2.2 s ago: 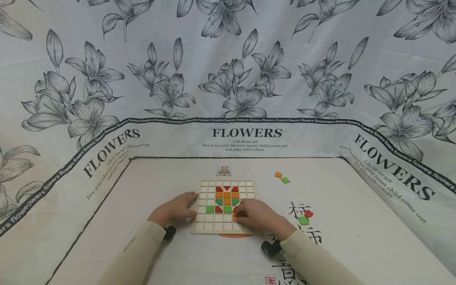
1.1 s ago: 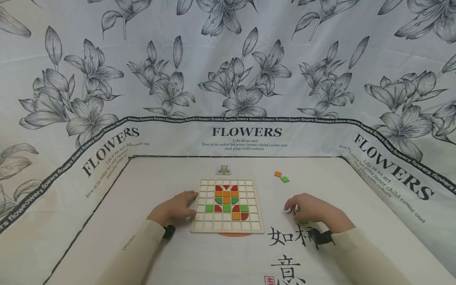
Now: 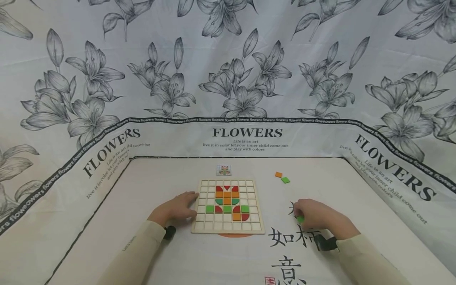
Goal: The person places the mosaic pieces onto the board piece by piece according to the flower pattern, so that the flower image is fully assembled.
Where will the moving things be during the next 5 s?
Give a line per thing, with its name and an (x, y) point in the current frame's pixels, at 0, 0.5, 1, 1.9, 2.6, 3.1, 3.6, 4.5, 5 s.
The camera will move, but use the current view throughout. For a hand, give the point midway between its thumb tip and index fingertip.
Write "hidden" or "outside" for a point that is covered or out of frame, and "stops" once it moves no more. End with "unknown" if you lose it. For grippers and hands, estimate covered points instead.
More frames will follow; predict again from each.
green square tile: (300, 219) (267, 211) (242, 214) (227, 216) stops
right hand: (305, 221) (272, 212) (245, 216) (233, 220) (234, 219) (243, 206) (263, 182) (283, 175) (283, 176)

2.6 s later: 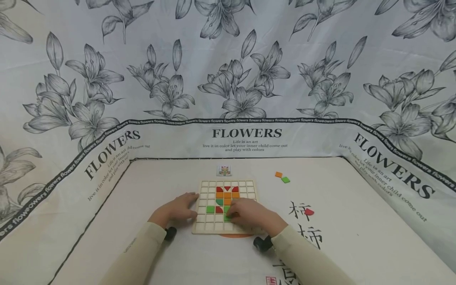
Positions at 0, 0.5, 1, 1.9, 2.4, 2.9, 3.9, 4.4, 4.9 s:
orange square tile: (279, 175) (279, 175) hidden hidden hidden (258, 181) (226, 212) (220, 217) (219, 217)
right hand: (235, 219) (243, 206) (263, 182) (283, 175) (282, 176) (262, 181) (226, 217) stops

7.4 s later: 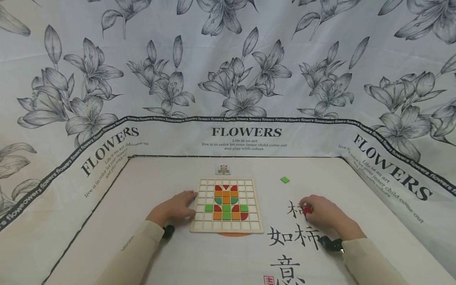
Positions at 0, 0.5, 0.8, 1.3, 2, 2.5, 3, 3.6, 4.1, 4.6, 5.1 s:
red quarter-circle tile: (307, 210) (299, 208) (289, 210) (268, 211) (237, 209) (225, 205) (210, 212) stops
right hand: (310, 210) (302, 210) (292, 211) (271, 212) (244, 208) (229, 205) (216, 209) (213, 211) (212, 215) (213, 215) (233, 197)

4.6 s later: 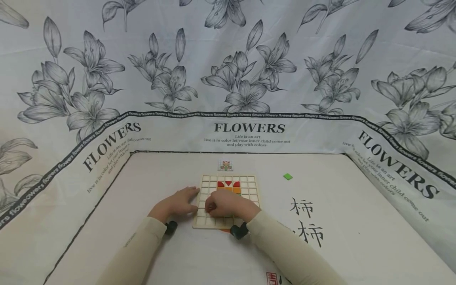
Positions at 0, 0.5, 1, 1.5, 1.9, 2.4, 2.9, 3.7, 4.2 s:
green square tile: (288, 177) (288, 177) (288, 177) hidden hidden hidden (275, 183) (245, 205) (231, 218)
right hand: (216, 212) (235, 194) (264, 173) (290, 172) (294, 177) (293, 181) (279, 184) (247, 206) (237, 217)

